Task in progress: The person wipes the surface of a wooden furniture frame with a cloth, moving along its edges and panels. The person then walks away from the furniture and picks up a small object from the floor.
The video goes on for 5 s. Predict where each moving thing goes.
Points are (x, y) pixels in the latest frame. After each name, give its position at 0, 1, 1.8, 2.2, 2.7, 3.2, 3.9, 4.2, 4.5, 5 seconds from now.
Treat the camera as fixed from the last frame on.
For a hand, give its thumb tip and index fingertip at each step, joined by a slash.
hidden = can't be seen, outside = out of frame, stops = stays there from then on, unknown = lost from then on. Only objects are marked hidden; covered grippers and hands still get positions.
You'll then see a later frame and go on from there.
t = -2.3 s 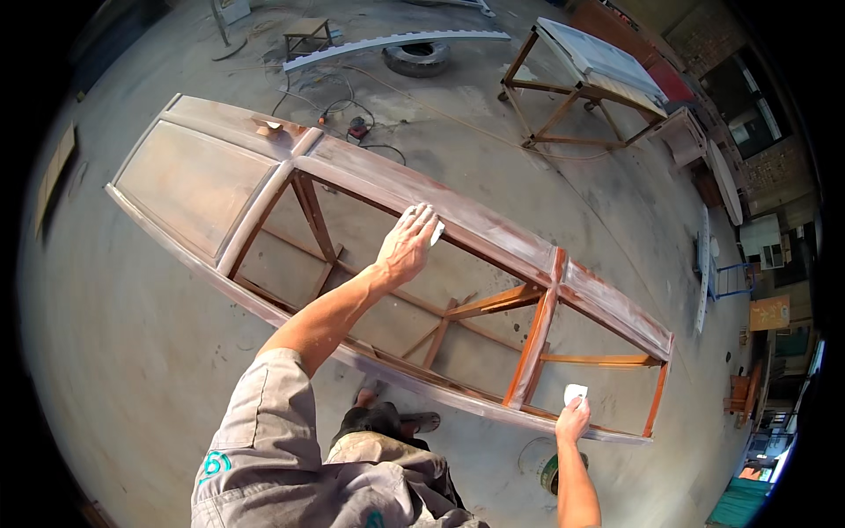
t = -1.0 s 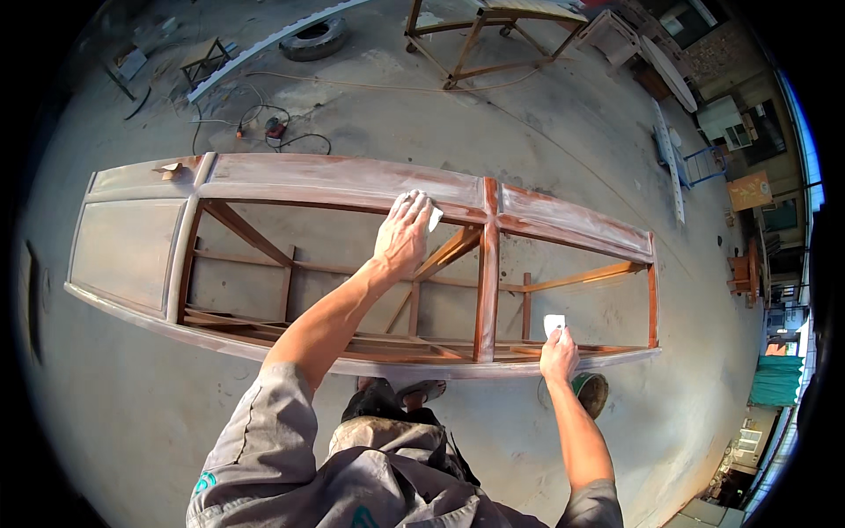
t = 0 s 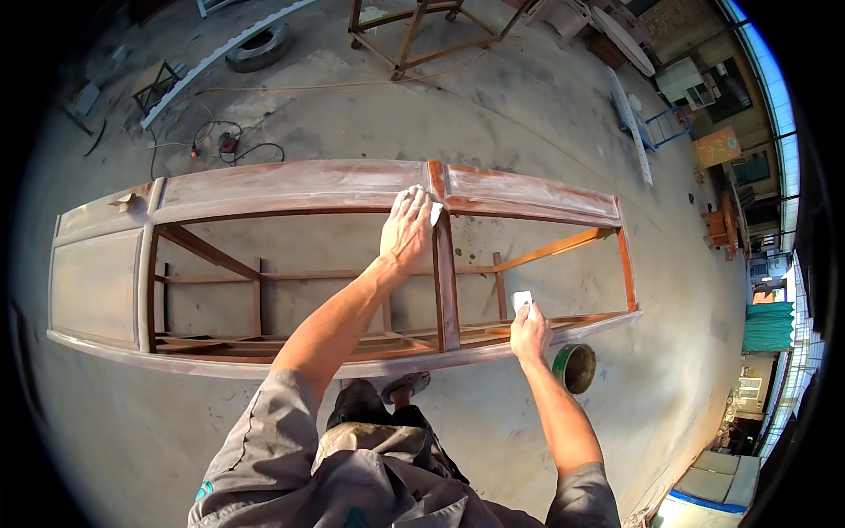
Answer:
folded white sanding cloth: (434, 213) (349, 228) (419, 215) (432, 224) (450, 247) (442, 349) (448, 308) (443, 290) (445, 338) (448, 346)
left hand: (422, 223)/(423, 197) (328, 236)/(332, 205) (405, 226)/(413, 195) (412, 231)/(429, 203) (435, 260)/(464, 246) (432, 339)/(460, 333) (431, 306)/(455, 300) (430, 285)/(454, 276) (431, 334)/(459, 322) (427, 358)/(457, 348)

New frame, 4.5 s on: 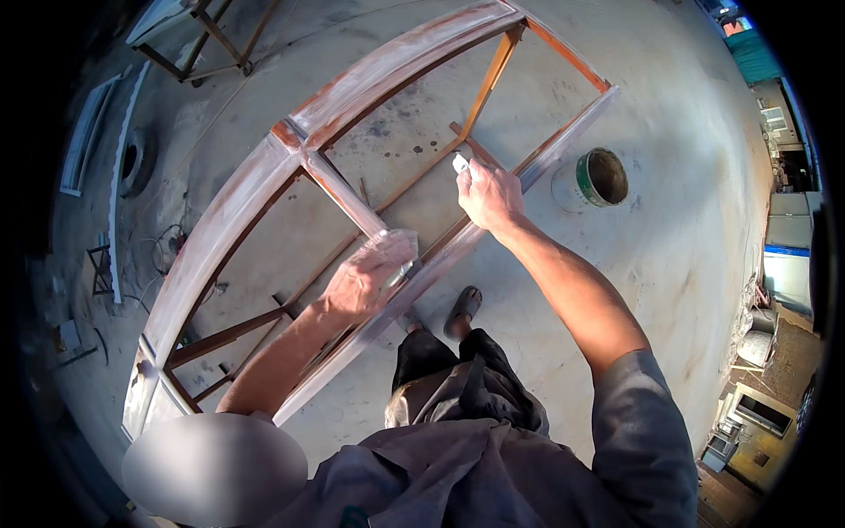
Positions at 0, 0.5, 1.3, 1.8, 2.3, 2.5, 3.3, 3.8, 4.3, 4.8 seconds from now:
folded white sanding cloth: (401, 261) (412, 265) (328, 179) (403, 271) (364, 214) (388, 232) (384, 242) (411, 252) (413, 221) (411, 260)
small metal scraper: (461, 164) (462, 162) (461, 164) (459, 163) (462, 164) (459, 165) (299, 320) stops
left hand: (387, 268)/(401, 237) (403, 291)/(422, 261) (334, 204)/(334, 171) (378, 283)/(394, 257) (372, 245)/(383, 218) (382, 260)/(393, 234) (304, 326)/(308, 330) (298, 326)/(305, 332) (297, 325)/(305, 332) (304, 329)/(308, 333)
right hand: (464, 172)/(473, 176) (464, 170)/(475, 175) (465, 171)/(474, 176) (464, 173)/(473, 178) (464, 172)/(473, 176) (464, 175)/(472, 180) (428, 246)/(391, 247) (437, 252)/(388, 234) (426, 217)/(400, 218) (433, 253)/(405, 267)

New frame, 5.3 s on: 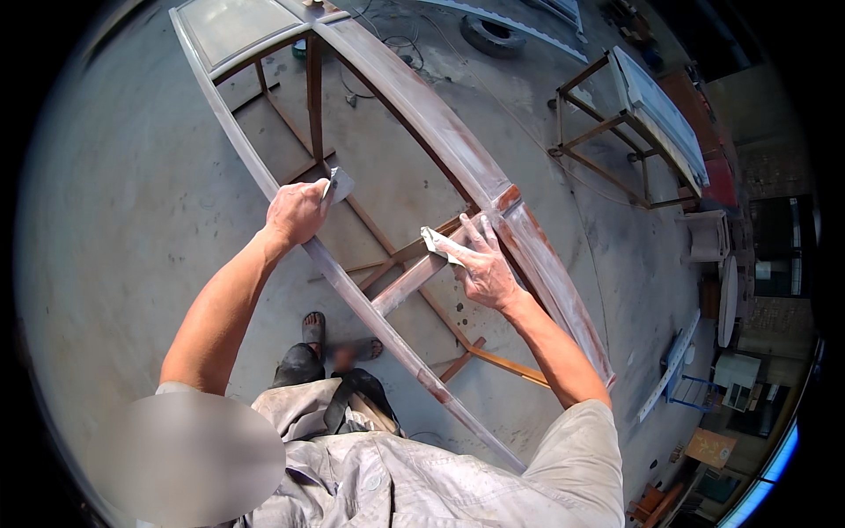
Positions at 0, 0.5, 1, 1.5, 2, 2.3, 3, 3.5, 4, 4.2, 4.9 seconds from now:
folded white sanding cloth: (440, 243) (496, 221) (485, 213) (535, 186) (429, 250) (442, 238) (455, 237) (397, 320) (406, 334) (509, 442) (356, 287)
left hand: (330, 191)/(321, 195) (329, 194)/(323, 198) (329, 192)/(323, 194) (330, 192)/(324, 194) (331, 191)/(324, 194) (333, 190)/(322, 195) (332, 190)/(320, 197) (333, 186)/(322, 189) (335, 182)/(329, 183) (337, 182)/(329, 182) (344, 179)/(336, 180)
right hand: (466, 255)/(448, 233) (506, 238)/(494, 212) (478, 251)/(467, 222) (534, 206)/(537, 182) (438, 286)/(428, 260) (439, 280)/(429, 250) (449, 282)/(440, 251) (395, 363)/(398, 329) (395, 365)/(415, 342) (475, 438)/(500, 426) (335, 320)/(364, 300)

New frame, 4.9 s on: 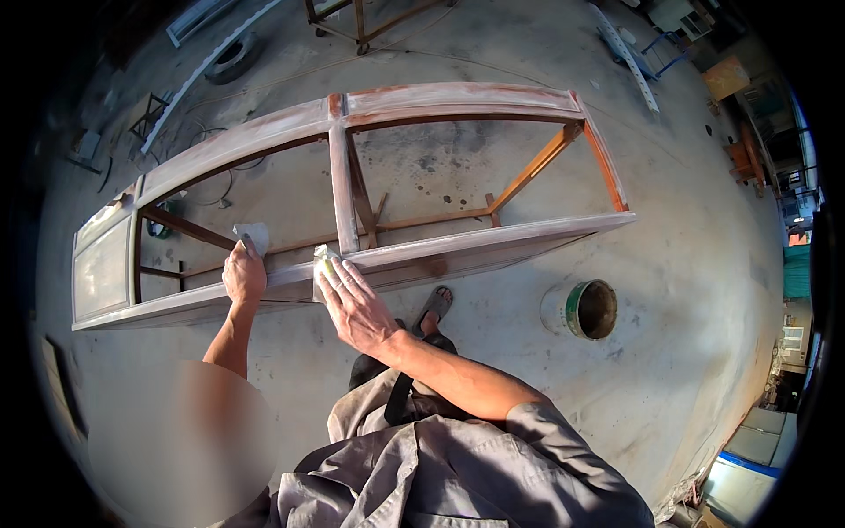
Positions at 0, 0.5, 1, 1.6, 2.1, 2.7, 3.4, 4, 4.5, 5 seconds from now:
folded white sanding cloth: (323, 268) (484, 237) (417, 242) (473, 201) (507, 218) (605, 210) (595, 209) (593, 215) (561, 225) (606, 216)
small metal scraper: (251, 238) (246, 242) (242, 242) (423, 154) (280, 198) (287, 208) (294, 210) (307, 211) stops
left hand: (248, 238)/(250, 246) (244, 244)/(246, 252) (234, 239)/(237, 247) (250, 203)/(245, 207) (282, 201)/(273, 199) (291, 208)/(282, 204) (291, 217)/(283, 208) (309, 212)/(302, 218) stops
right hand: (343, 301)/(337, 268) (487, 261)/(492, 232) (411, 272)/(422, 239) (430, 230)/(451, 205) (496, 248)/(509, 219) (595, 222)/(603, 208) (572, 226)/(580, 207) (579, 233)/(584, 213) (568, 245)/(569, 223) (586, 239)/(588, 216)

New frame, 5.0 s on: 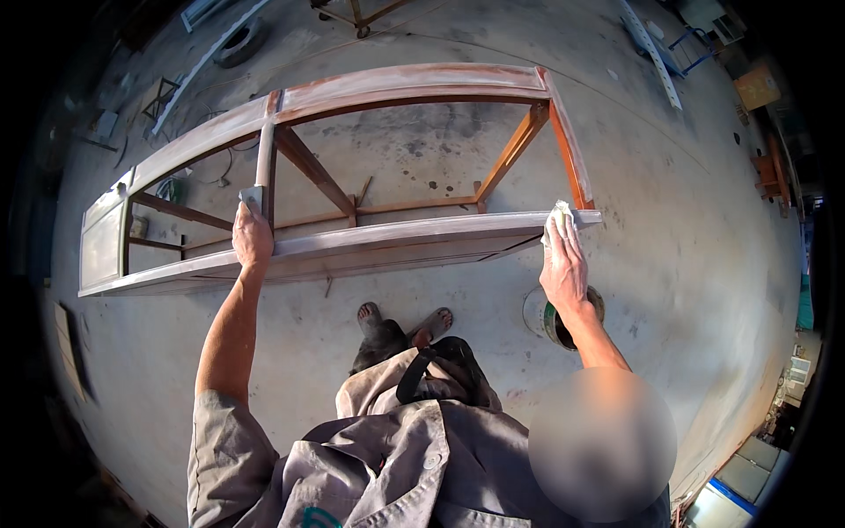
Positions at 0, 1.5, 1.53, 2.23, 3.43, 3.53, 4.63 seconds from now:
folded white sanding cloth: (560, 219) (577, 206) (578, 209) (536, 219) (552, 202) (552, 170) (558, 140)
small metal scraper: (251, 198) (504, 410) (504, 408) (502, 404) (494, 413) (495, 416) (502, 404)
left hand: (252, 201)/(252, 208) (564, 211)/(577, 191) (567, 217)/(584, 196) (529, 220)/(559, 206) (553, 202)/(575, 187) (549, 180)/(569, 161) (547, 154)/(567, 128)
right hand: (530, 244)/(535, 217) (508, 414)/(500, 415) (509, 410)/(501, 411) (508, 406)/(501, 406) (500, 415)/(492, 417) (502, 418)/(494, 420) (509, 404)/(501, 409)

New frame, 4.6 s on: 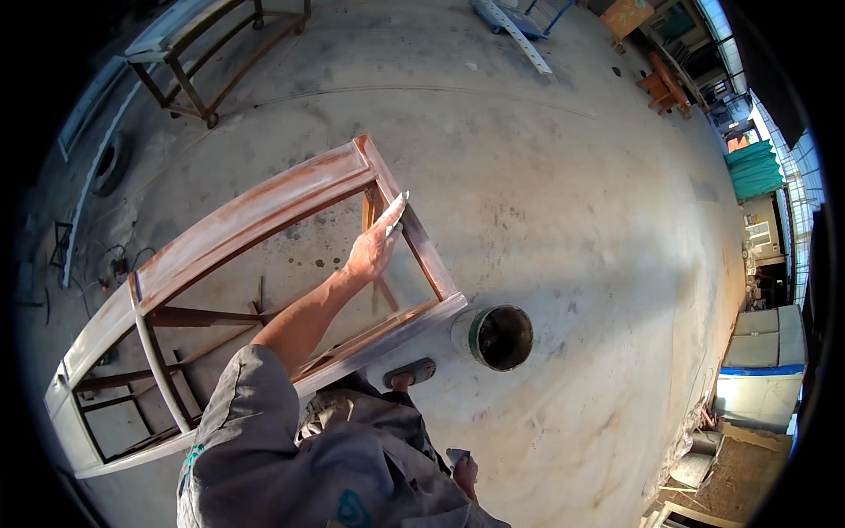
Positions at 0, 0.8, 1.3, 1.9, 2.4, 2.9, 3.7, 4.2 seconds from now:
folded white sanding cloth: (397, 215) (397, 234) (401, 210) (369, 167) (435, 281) (449, 284) (390, 204) (391, 195)
small metal scraper: (457, 455) (454, 452) (456, 451) (451, 450) (452, 449) (446, 439) (450, 449) (452, 449)
left hand: (392, 235)/(403, 197) (393, 249)/(405, 219) (398, 226)/(404, 197) (366, 181)/(374, 157) (419, 291)/(437, 280) (437, 299)/(458, 288) (381, 225)/(398, 202) (392, 210)/(390, 183)
right hand: (463, 454)/(459, 458) (461, 451)/(456, 452) (462, 451)/(456, 453) (458, 450)/(453, 451) (458, 448)/(453, 448) (450, 440)/(445, 440) (456, 451)/(450, 450) (459, 447)/(454, 445)

